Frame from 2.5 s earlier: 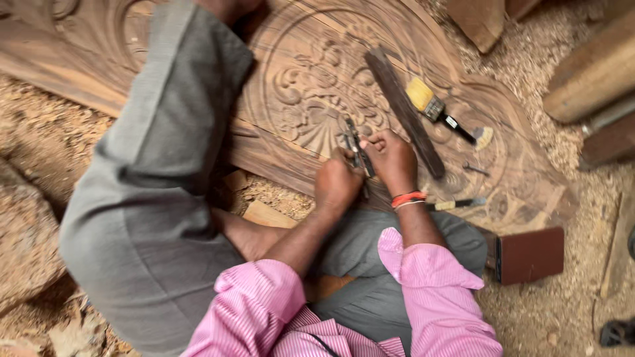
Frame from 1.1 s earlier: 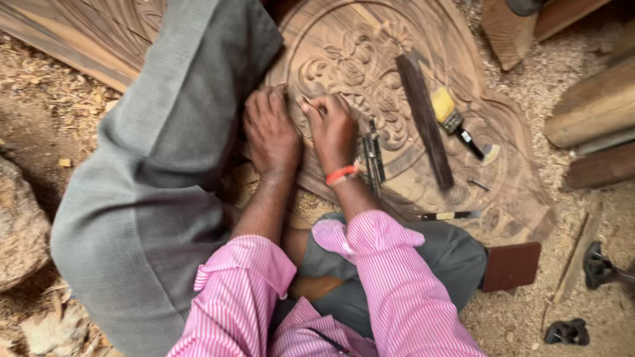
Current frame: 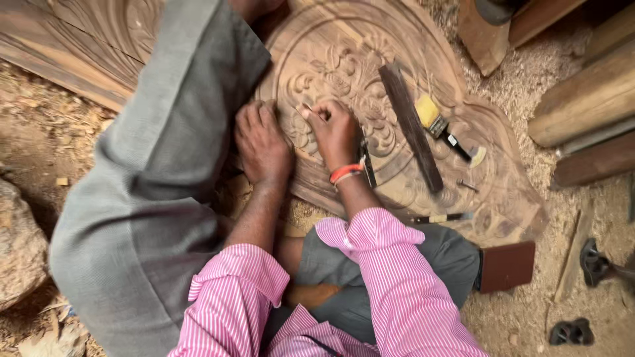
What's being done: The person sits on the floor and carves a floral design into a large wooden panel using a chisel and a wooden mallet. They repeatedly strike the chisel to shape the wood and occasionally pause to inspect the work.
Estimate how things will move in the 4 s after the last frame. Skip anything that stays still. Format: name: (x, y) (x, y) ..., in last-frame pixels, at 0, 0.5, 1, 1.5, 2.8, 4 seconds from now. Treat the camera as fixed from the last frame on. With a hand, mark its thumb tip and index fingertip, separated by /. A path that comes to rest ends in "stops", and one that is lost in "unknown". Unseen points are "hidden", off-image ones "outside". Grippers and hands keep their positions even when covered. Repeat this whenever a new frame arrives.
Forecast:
small reddish piece of sandpaper: (306, 108) (314, 133) (311, 104) (306, 135) (300, 143) hidden
right hand: (310, 120)/(318, 121) (314, 119)/(322, 126) (318, 117)/(323, 120) (306, 132)/(315, 134) (310, 137)/(312, 140) (313, 163)/(317, 164)

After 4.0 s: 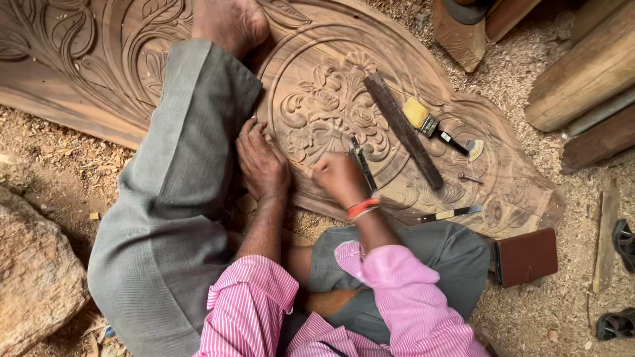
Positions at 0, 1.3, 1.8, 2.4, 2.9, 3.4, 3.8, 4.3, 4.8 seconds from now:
small reddish piece of sandpaper: hidden hidden (362, 172) (344, 149) (332, 133) hidden hidden hidden (253, 102)
bunch of thin metal chisels: (363, 166) (363, 166) (363, 166) (363, 166) (363, 166) (363, 166) (372, 175) (381, 156) (385, 161)
left hand: (267, 132)/(263, 121) (271, 133)/(265, 124) (361, 166)/(374, 155) (296, 145)/(308, 128) (309, 146)/(319, 135) (310, 143)/(311, 141) (313, 152)/(308, 151) (280, 146)/(278, 133) (260, 114)/(256, 108)
right hand: (317, 172)/(321, 173) (317, 141)/(320, 138) (367, 169)/(364, 159) (393, 154)/(391, 148) (398, 157)/(393, 153) (397, 157)/(393, 154) (363, 177)/(381, 165) (380, 164)/(388, 160) (375, 161)/(385, 157)

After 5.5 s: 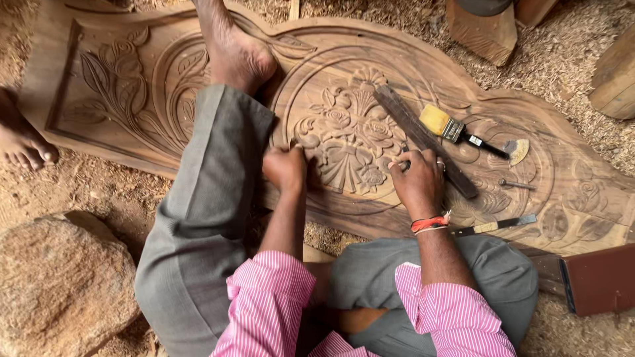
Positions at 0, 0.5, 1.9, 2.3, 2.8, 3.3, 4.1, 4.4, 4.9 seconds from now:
small reddish piece of sandpaper: (295, 146) (364, 174) hidden hidden hidden hidden hidden hidden (321, 141)
bunch of thin metal chisels: (405, 165) (416, 174) stops
left hand: (297, 149)/(291, 151) (353, 166)/(357, 168) (293, 170)/(278, 152) (295, 172)/(278, 152) stops
right hand: (392, 165)/(403, 161) (379, 164)/(378, 160) (291, 141)/(301, 138) (288, 136)/(299, 134) (298, 120)/(307, 121) (309, 131)/(318, 135) (312, 139)/(319, 134) (323, 124)/(329, 121) (319, 133)/(327, 129)

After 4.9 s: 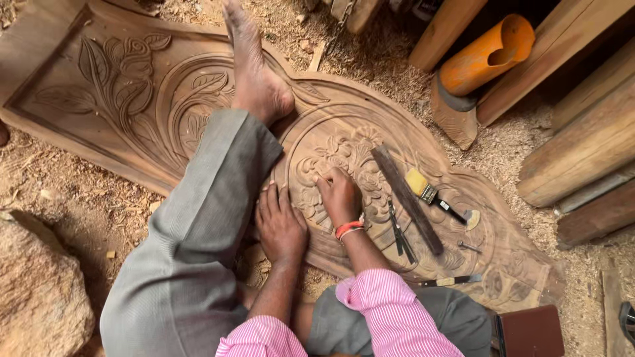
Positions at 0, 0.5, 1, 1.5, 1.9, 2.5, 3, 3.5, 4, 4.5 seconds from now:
small reddish piece of sandpaper: (319, 178) (326, 180) (333, 183) (342, 181) (348, 179) (358, 190) (355, 201) (352, 212) (354, 227) (358, 217)
right hand: (319, 169)/(327, 167) (343, 194)/(354, 199) (329, 186)/(337, 185) (335, 179)/(345, 178) (341, 180)/(350, 180) (355, 193)/(362, 198) (360, 199)/(368, 203) (353, 217)/(361, 219) (350, 219)/(360, 221) (352, 223)/(357, 227)

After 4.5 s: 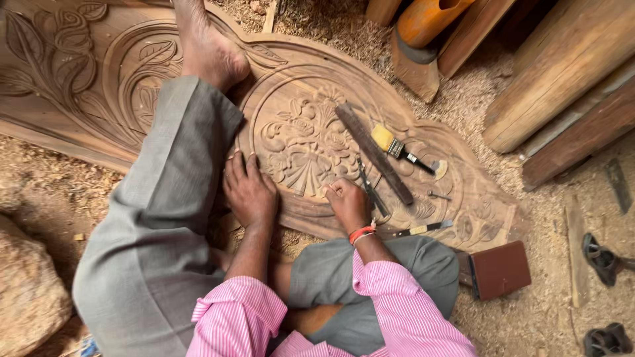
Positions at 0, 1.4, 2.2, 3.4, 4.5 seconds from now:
small reddish piece of sandpaper: (330, 188) (357, 234) (357, 231) (357, 233) (348, 226)
left hand: (261, 181)/(248, 160) (266, 193)/(250, 177) (238, 262)/(176, 146) (293, 236)/(287, 213) (297, 246)/(285, 209)
right hand: (326, 195)/(331, 198) (365, 204)/(365, 197) (345, 204)/(348, 191) (331, 219)/(335, 204) (327, 220)/(329, 204)

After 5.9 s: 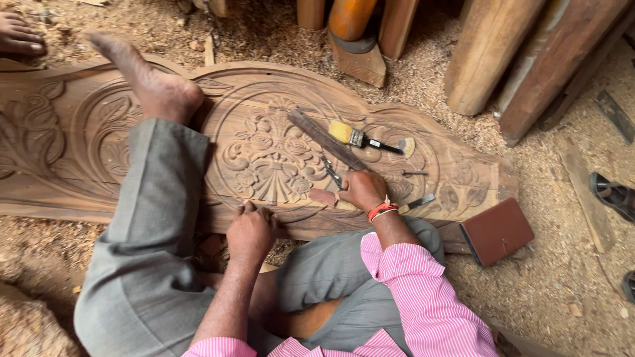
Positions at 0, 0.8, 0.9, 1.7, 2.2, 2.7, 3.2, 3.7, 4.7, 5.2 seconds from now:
long dark wooden mallet bar: (332, 145) (332, 145) (332, 145) (332, 145) (308, 134) (306, 153) (309, 158) (309, 154) (312, 163) (325, 172)
single thin metal chisel: hidden hidden hidden (304, 197) (305, 183) (308, 184) (310, 185) (309, 187) (305, 205) (246, 163)
left hand: (275, 215)/(265, 213) (246, 198)/(241, 193) (263, 196)/(258, 188) (299, 199)/(303, 204) (292, 189)/(296, 188) (294, 185)/(295, 186) (296, 186)/(300, 186) (292, 184)/(301, 185) (285, 198)/(295, 191) (254, 169)/(251, 166)
right hand: (339, 194)/(346, 188) (344, 180)/(344, 174) (339, 181)/(339, 173) (364, 196)/(373, 177) (339, 166)/(349, 164) (353, 197)/(349, 203) (353, 205)/(350, 209) (343, 209)/(344, 212) (332, 220)/(340, 205) (339, 212)/(339, 213)

